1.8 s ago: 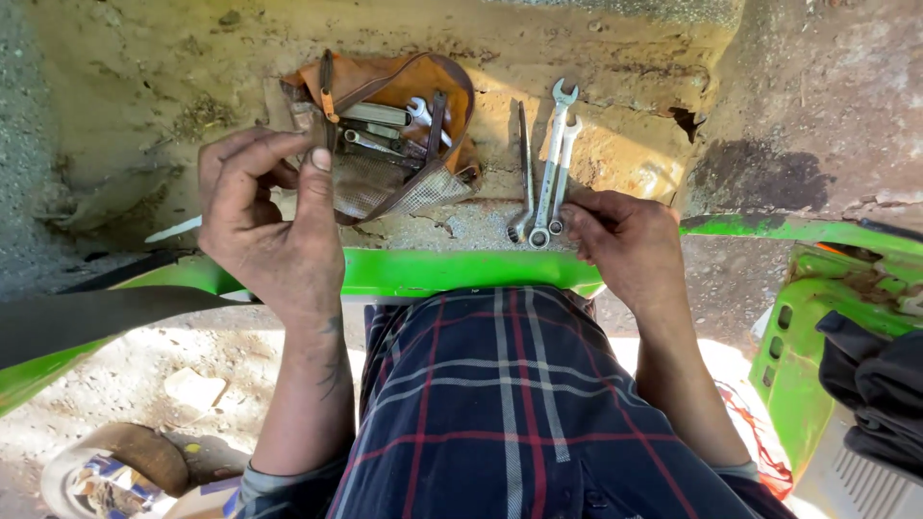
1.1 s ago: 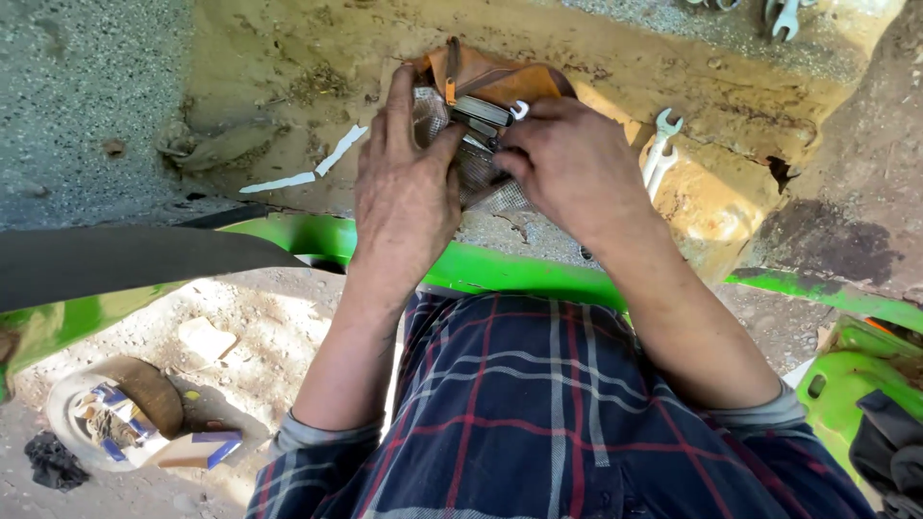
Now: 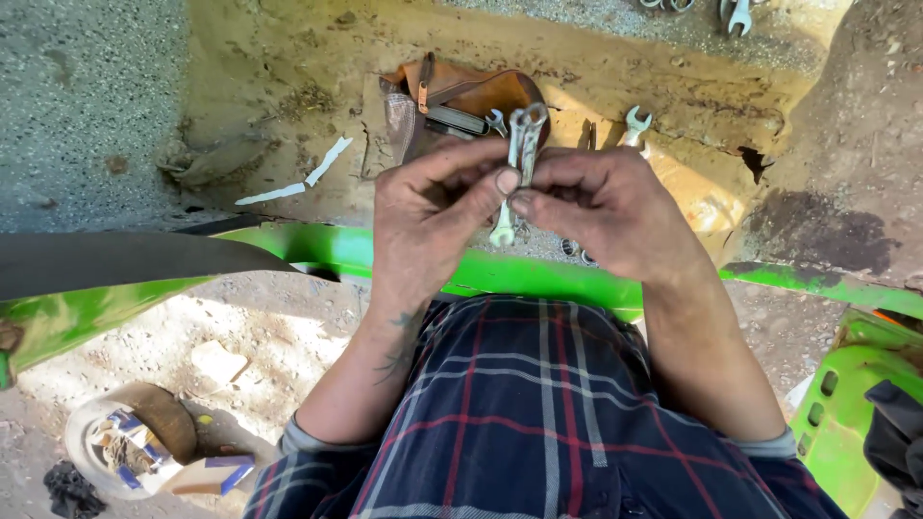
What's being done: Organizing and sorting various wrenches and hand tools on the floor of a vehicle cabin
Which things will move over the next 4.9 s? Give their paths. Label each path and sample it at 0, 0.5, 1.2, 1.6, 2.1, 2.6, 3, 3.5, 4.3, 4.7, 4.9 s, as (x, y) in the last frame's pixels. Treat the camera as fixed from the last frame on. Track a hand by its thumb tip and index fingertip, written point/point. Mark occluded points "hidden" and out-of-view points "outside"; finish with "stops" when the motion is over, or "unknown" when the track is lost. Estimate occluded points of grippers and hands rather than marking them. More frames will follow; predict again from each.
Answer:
small shiny combination wrench: (511, 180) (520, 183) (520, 168) (523, 172) (506, 175) (409, 166) (436, 201) (418, 186) (454, 168) (437, 160) (365, 164)
small dull combination wrench: (531, 151) (574, 174) (576, 167) (569, 168) (595, 163) (421, 153) (458, 205) (451, 195) (433, 163) (424, 146) (355, 158)
dark flat wrench: (517, 130) (517, 130) (517, 130) (517, 130) (517, 130) (517, 130) (502, 154) (487, 180) (540, 178) (492, 151) (410, 180)
left hand: (511, 188)/(508, 147) (510, 182)/(525, 153) (509, 163)/(537, 127) (512, 166)/(541, 133) (500, 165)/(528, 138) (420, 154)/(438, 147) (444, 217)/(429, 173) (466, 208)/(432, 137) (513, 165)/(511, 143) (478, 145)/(494, 147) (383, 142)/(415, 169)
right hand: (524, 215)/(512, 203) (568, 215)/(554, 193) (573, 211)/(580, 176) (574, 206)/(575, 179) (609, 195)/(590, 181) (566, 174)/(559, 156) (522, 166)/(506, 126) (489, 168)/(483, 144) (552, 189)/(548, 163) (524, 201)/(527, 175) (566, 130)/(560, 105)

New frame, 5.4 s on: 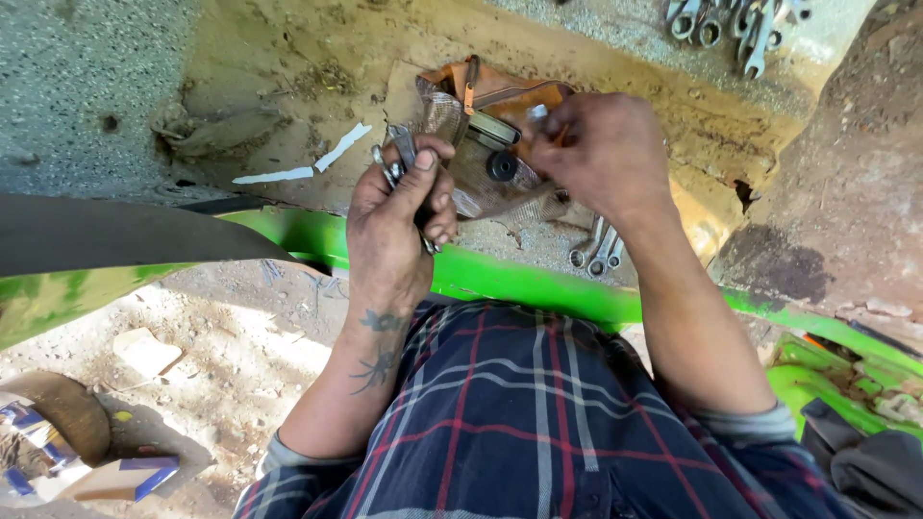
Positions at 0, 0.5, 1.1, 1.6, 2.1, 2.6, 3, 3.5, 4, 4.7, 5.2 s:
orange mesh zip pouch: (490, 137) (490, 137) (490, 137) (490, 137) (490, 137) (487, 140) (476, 140) (490, 138) (471, 133) (471, 124) (468, 124)
small shiny combination wrench: (392, 176) (485, 214) hidden hidden hidden hidden hidden hidden hidden hidden hidden
small dull combination wrench: (381, 161) (460, 194) hidden hidden hidden hidden hidden hidden hidden hidden hidden
dark flat wrench: (408, 159) (493, 180) hidden hidden hidden hidden hidden hidden hidden hidden hidden
small open-end wrench: (541, 123) (531, 177) hidden hidden hidden hidden hidden hidden hidden hidden hidden
bunch of three long wrenches: (601, 238) (601, 238) (601, 238) (685, 196) (474, 210) (415, 123) (381, 106) (383, 104) (377, 110) (378, 101) (364, 101)
folding metal feeler gauge: (493, 128) (493, 128) (493, 128) (493, 128) (493, 128) (487, 128) (488, 135) (494, 180) (496, 147) stops
left hand: (426, 157)/(445, 152) (474, 219)/(502, 140) (493, 213)/(510, 197) (615, 236)/(593, 174) (504, 232)/(505, 204) (458, 163)/(415, 98) (436, 133)/(411, 99) (433, 134)/(411, 98) (429, 125)/(407, 100) (419, 131)/(409, 80) (404, 121)/(390, 85)
right hand: (532, 139)/(550, 137) (535, 189)/(527, 164) (679, 167)/(693, 158) (638, 215)/(667, 194) (557, 165)/(553, 147) (503, 155)/(505, 115) (514, 160)/(505, 118) (505, 212)/(501, 177) (500, 155)/(490, 109) (453, 118)/(445, 97) (456, 142)/(436, 80)

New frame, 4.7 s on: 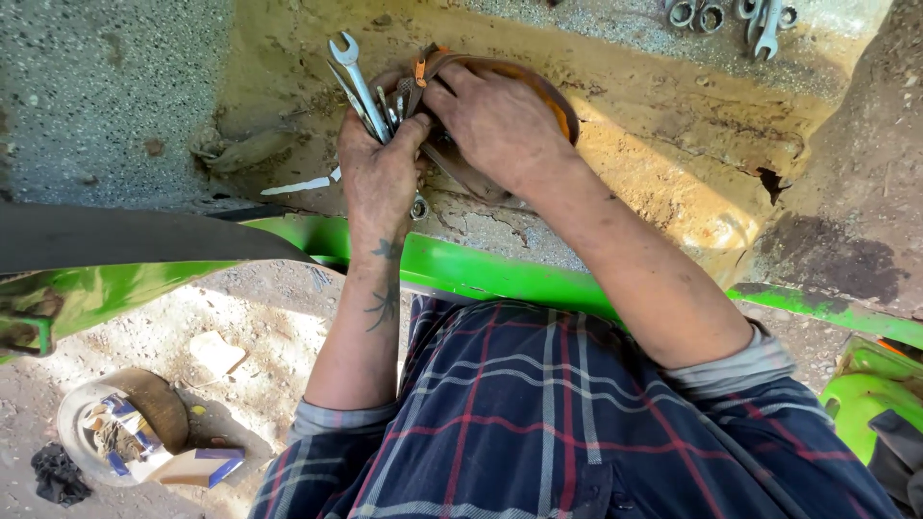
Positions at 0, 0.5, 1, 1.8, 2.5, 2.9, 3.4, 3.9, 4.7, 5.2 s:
orange mesh zip pouch: (469, 118) (468, 118) (489, 133) (473, 130) (484, 129) (483, 127) (532, 119) (524, 122) (520, 166) (538, 121)
bunch of three long wrenches: (366, 101) (353, 103) (357, 112) (411, 154) (411, 158) (406, 167) (420, 157) (419, 155) (412, 172) (350, 178)
large bunch of wrenches: (738, 20) (738, 20) (738, 20) (738, 20) (738, 20) (738, 20) outside outside outside outside
left hand: (415, 128)/(403, 80) (400, 119)/(386, 87) (411, 142)/(391, 89) (476, 195)/(385, 117) (455, 188)/(409, 123) (446, 162)/(416, 128) (467, 164)/(444, 116) (469, 170)/(448, 121) (461, 193)/(440, 144) (419, 184)/(379, 137)
right hand: (450, 114)/(442, 94) (454, 137)/(430, 78) (543, 138)/(518, 95) (544, 203)/(503, 115) (530, 137)/(508, 105) (491, 170)/(489, 131) outside outside outside outside

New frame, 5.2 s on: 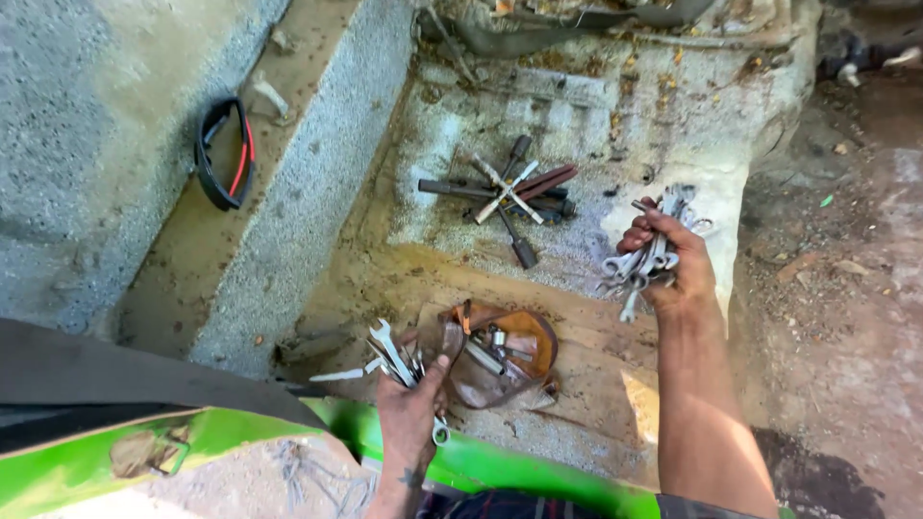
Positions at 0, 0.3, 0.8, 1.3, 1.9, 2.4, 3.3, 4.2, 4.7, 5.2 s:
orange mesh zip pouch: (498, 355) (498, 355) (498, 355) (498, 355) (498, 355) (498, 355) (494, 321) (483, 325) (491, 316) (509, 326)
bunch of three long wrenches: (398, 360) (429, 340) (526, 336) (506, 356) (503, 359) (504, 361) (457, 297) (425, 302) (426, 302) (438, 297)
large bunch of wrenches: (652, 248) (625, 274) (626, 291) (607, 304) (601, 309) (594, 292) (518, 322) (480, 319) (487, 320) (498, 318)
left hand: (444, 366)/(419, 336) (484, 349)/(472, 325) (572, 347)/(561, 373) (560, 391)/(539, 333) (576, 414)/(542, 320) (556, 384)/(546, 375) (486, 303)/(481, 312) (458, 305)/(452, 305) (459, 309)/(443, 307) (476, 327)/(461, 289)
right hand: (655, 218)/(649, 202) (637, 236)/(622, 249) (613, 297)/(614, 258) (586, 297)/(572, 302) (591, 300)/(581, 296) (560, 291)/(549, 296) (533, 354)/(536, 312) (496, 333)/(492, 323) (491, 349)/(478, 323) (517, 303)/(518, 304)

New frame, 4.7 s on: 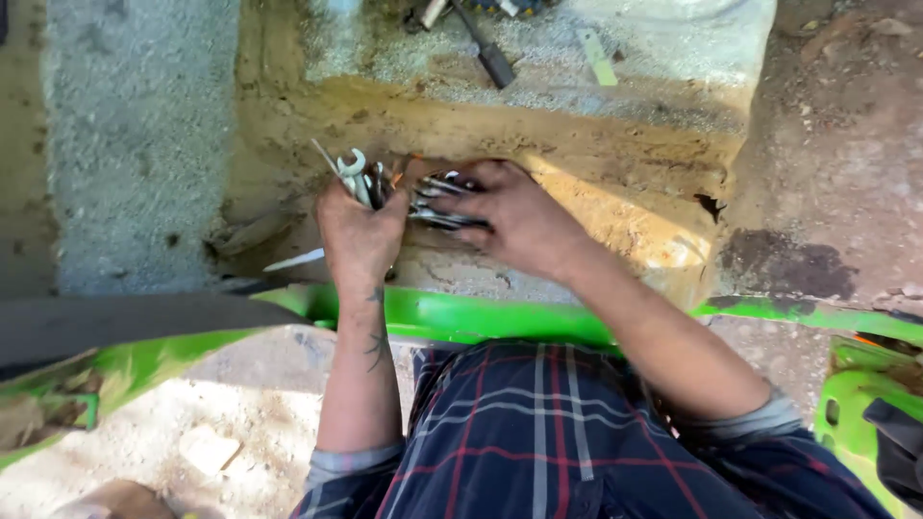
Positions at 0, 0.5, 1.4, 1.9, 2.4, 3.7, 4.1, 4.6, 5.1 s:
orange mesh zip pouch: (447, 195) (473, 205) (472, 191) (471, 171) (473, 182) (464, 197) stops
bunch of three long wrenches: (361, 185) (374, 176) (372, 167) (364, 158) (377, 165) (485, 358) (371, 295) (395, 300) (415, 285)
large bunch of wrenches: (444, 199) (458, 193) (459, 174) (469, 177) (470, 190) (468, 208) stops
pale green flat strip: (597, 56) (597, 56) (597, 56) (597, 56) (597, 56) (604, 88) hidden hidden hidden
left hand: (407, 188)/(385, 189) (432, 208)/(404, 160) (415, 184)/(401, 152) (382, 171)/(379, 159) (398, 180)/(383, 166) (526, 374)/(546, 340) (433, 275)/(429, 264) (421, 291)/(427, 232) (455, 308)/(422, 194)
right hand: (455, 235)/(434, 204) (481, 170)/(483, 170) (519, 197)/(510, 192) (568, 207)/(537, 198) (551, 222)/(539, 219) (612, 99)/(596, 77) (526, 163)/(514, 153) (493, 218)/(482, 208) (501, 329)/(497, 275)

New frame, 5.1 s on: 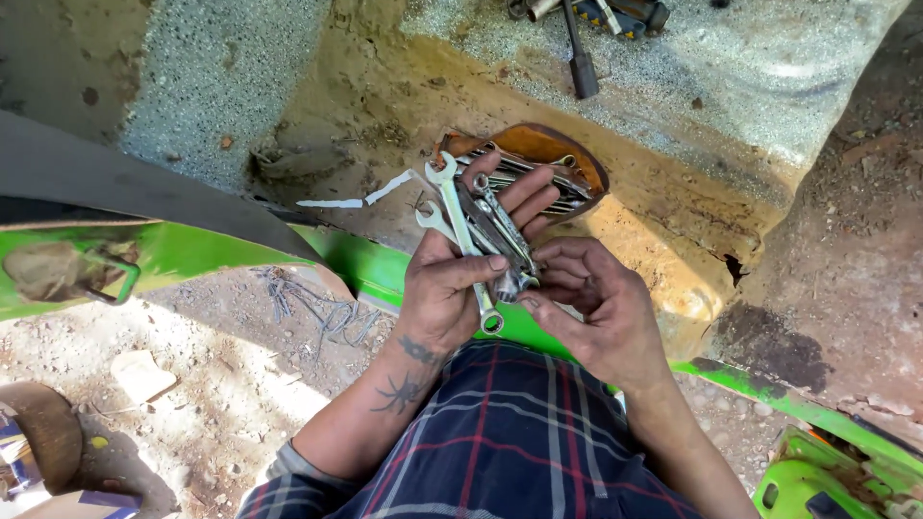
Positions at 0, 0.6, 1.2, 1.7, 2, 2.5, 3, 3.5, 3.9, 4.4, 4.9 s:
orange mesh zip pouch: (531, 170) (531, 170) (531, 170) (531, 170) (531, 170) (531, 170) (493, 156) (489, 144) outside outside outside
bunch of three long wrenches: (464, 242) (407, 248) (306, 326) (219, 297) (202, 285) (220, 279) (237, 271) (241, 276) (214, 309) (280, 300) (359, 250)
large bunch of wrenches: (537, 179) (537, 179) (537, 179) (537, 179) (537, 179) (537, 179) (481, 156) (486, 157) outside outside hidden
left hand: (503, 277)/(495, 152) (429, 222)/(449, 201) (361, 343)/(345, 317) (282, 295)/(274, 283) (271, 278)/(268, 269) (293, 267)/(285, 267) (310, 267)/(306, 256) (312, 272)/(309, 255) (274, 304)/(266, 288) (327, 307)/(330, 294) (413, 266)/(414, 254)
right hand: (527, 312)/(538, 257) (532, 279)/(536, 258) outside outside outside outside (508, 258)/(494, 108) (513, 190)/(517, 117) outside outside outside

